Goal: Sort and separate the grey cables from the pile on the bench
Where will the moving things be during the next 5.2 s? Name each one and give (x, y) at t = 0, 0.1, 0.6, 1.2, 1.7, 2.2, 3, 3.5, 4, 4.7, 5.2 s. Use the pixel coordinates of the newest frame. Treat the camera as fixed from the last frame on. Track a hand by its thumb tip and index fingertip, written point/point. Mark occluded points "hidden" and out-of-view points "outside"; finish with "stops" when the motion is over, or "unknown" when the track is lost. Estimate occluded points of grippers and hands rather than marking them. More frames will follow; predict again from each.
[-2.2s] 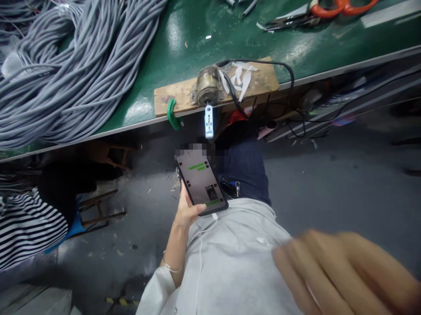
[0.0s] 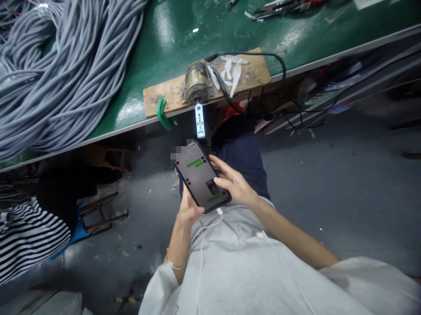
left hand: (205, 207)/(192, 169) (204, 205)/(192, 168) (202, 197)/(189, 167) (205, 190)/(190, 170) (197, 186)/(191, 168) (199, 197)/(189, 166) (207, 196)/(193, 172) (199, 189)/(191, 172) (196, 186)/(190, 170) (203, 194)/(192, 172) (199, 192)/(191, 170)
right hand: (212, 178)/(205, 156) (211, 180)/(203, 159) (210, 188)/(203, 162) (207, 189)/(204, 161) (207, 191)/(204, 162) (208, 194)/(205, 162) (210, 194)/(206, 162) (209, 191)/(205, 163) (202, 198)/(205, 162) (207, 190)/(205, 163) (208, 190)/(205, 162)

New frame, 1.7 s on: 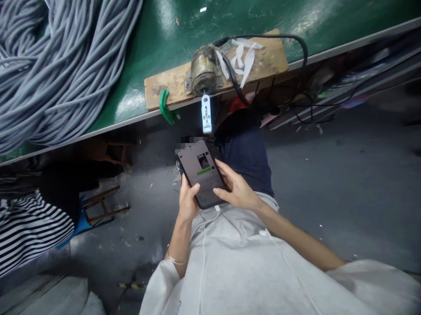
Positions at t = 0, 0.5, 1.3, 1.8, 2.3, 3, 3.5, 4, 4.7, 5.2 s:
left hand: (200, 183)/(193, 164) (201, 195)/(192, 162) (210, 194)/(196, 169) (201, 186)/(193, 168) (198, 183)/(193, 166) (206, 192)/(194, 169) (201, 189)/(193, 166) (206, 196)/(195, 168) (206, 197)/(196, 167) (201, 183)/(195, 165)
right hand: (210, 188)/(208, 158) (211, 191)/(208, 158) (213, 191)/(209, 158) (213, 189)/(208, 160) (204, 195)/(208, 158) (211, 187)/(208, 159) (211, 187)/(208, 158) (207, 184)/(208, 158) (207, 186)/(209, 159) (211, 187)/(210, 159)

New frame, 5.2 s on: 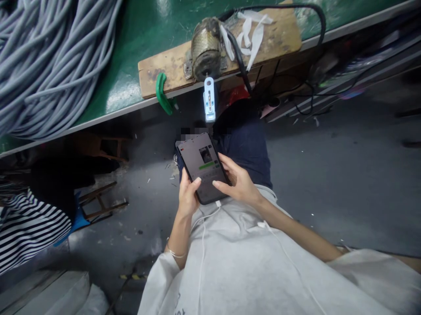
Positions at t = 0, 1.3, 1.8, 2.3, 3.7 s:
black smartphone: (204, 168) (205, 168) (205, 168) (207, 168) (212, 172)
left hand: (201, 177)/(194, 159) (208, 185)/(196, 161) (203, 179)/(195, 158) (205, 182)/(196, 158) (202, 192)/(199, 162)
right hand: (212, 181)/(210, 152) (220, 183)/(211, 151) (220, 181)/(210, 152) (218, 174)/(211, 156) (223, 159)/(219, 138)

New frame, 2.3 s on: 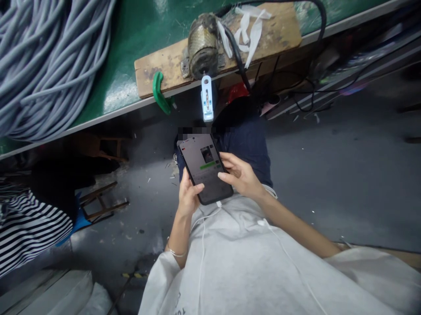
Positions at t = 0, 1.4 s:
left hand: (204, 182)/(196, 157) (202, 192)/(199, 162)
right hand: (218, 173)/(210, 155) (222, 159)/(218, 137)

